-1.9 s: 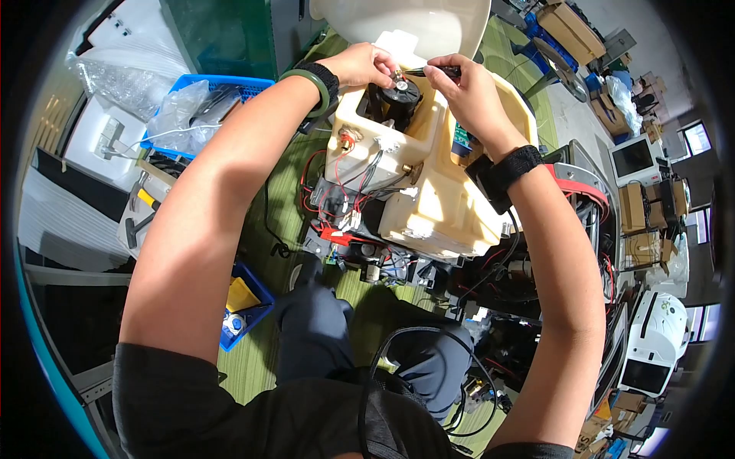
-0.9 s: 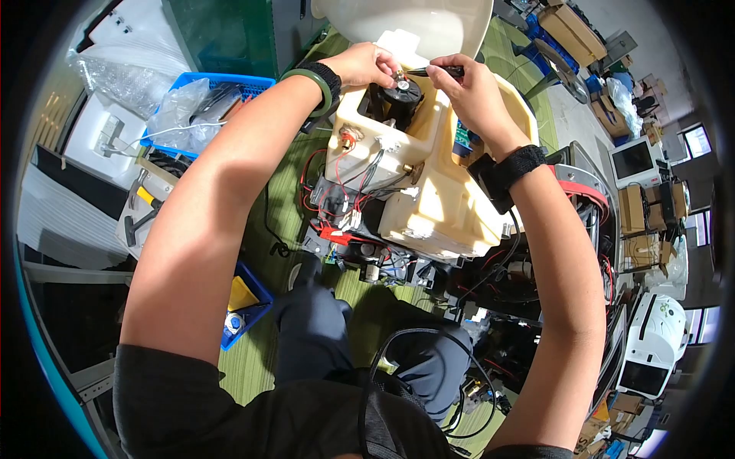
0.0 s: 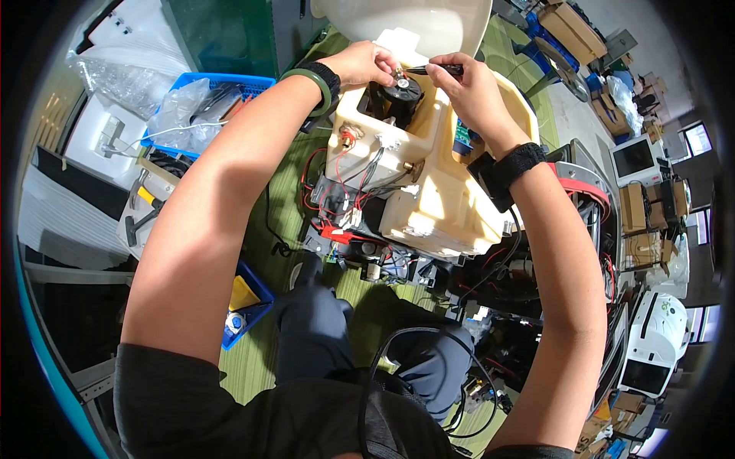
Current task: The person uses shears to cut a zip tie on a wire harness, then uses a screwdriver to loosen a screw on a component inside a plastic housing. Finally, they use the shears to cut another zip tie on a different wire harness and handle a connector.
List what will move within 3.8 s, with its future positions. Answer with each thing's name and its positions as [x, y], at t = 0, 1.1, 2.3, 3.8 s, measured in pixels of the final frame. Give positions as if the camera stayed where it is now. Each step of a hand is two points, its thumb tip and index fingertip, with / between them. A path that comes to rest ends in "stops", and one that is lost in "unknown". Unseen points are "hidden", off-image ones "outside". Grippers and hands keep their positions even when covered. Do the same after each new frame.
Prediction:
black pen-shaped tester: [438, 70] [437, 72] [436, 74] [474, 103]
left hand: [392, 86]/[396, 74] [392, 85]/[396, 74] [390, 88]/[397, 76] [375, 101]/[375, 105]
right hand: [428, 69]/[433, 68] [428, 72]/[431, 69] [428, 73]/[431, 70] [466, 100]/[468, 97]

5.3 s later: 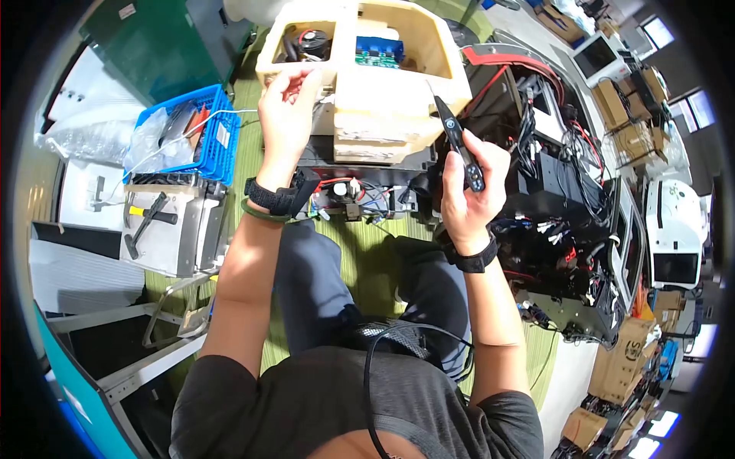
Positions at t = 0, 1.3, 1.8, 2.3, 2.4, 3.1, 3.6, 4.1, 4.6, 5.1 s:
black pen-shaped tester: [457, 142] [562, 179] [573, 182] [577, 177] [579, 177] [589, 177] [590, 184] [589, 182] [566, 175] [551, 170]
grey connector on black cable: hidden [529, 93] [529, 93] [529, 93] [529, 93] [529, 93] [533, 94] [532, 112] [519, 128] [522, 129]
left hand: [318, 77]/[316, 69] [483, 134]/[482, 131] [488, 142]/[488, 138] [503, 146]/[502, 143] [508, 147]/[507, 144] [547, 99]/[534, 84] [533, 103]/[525, 97] [536, 120]/[544, 111] [521, 130]/[530, 118] [525, 121]/[528, 119]
right hand: [447, 153]/[466, 135] [559, 182]/[568, 175] [576, 183]/[582, 180] [580, 175]/[583, 172] [582, 175]/[585, 173] [593, 178]/[597, 174] [592, 184]/[596, 180] [591, 181]/[594, 177] [562, 175]/[568, 169] [541, 170]/[554, 164]

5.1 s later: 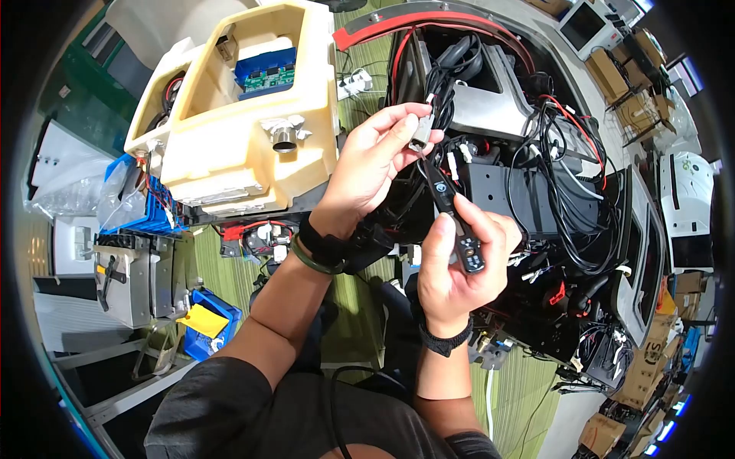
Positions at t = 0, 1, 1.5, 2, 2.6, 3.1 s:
black pen-shaped tester: [452, 215] [425, 207] [425, 206] [424, 205] [430, 200] [427, 200]
left hand: [409, 117]/[426, 110] [397, 119]/[424, 121] [398, 114]/[424, 129] [401, 111]/[430, 124] stops
right hand: [432, 217]/[459, 200] [405, 209]/[422, 186] unknown

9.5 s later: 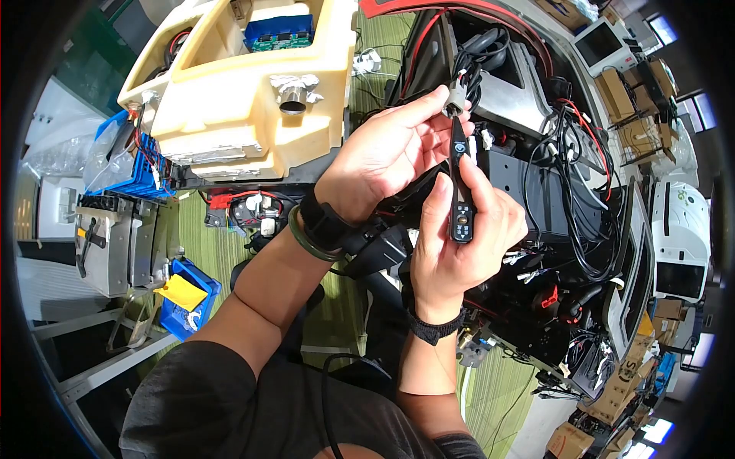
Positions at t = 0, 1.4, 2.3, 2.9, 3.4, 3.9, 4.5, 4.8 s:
black pen-shaped tester: [461, 180] [458, 178] [458, 178] [458, 177] [463, 177] [521, 205] [527, 213] [514, 207]
grey connector on black cable: [456, 101] [457, 102] [458, 103] [458, 101] [455, 99] [466, 80] stops
left hand: [435, 89]/[461, 105] [437, 90]/[464, 105] [439, 90]/[464, 105] [439, 90]/[464, 105] [426, 91]/[448, 104] [429, 127]/[433, 118] [445, 157]/[436, 134] [444, 159]/[437, 135]
right hand: [440, 179]/[466, 160] [432, 175]/[462, 156] [432, 176]/[464, 155] [433, 177]/[461, 159] [441, 177]/[469, 157] [513, 198]/[534, 186] [518, 208]/[531, 199] [502, 203]/[517, 194]

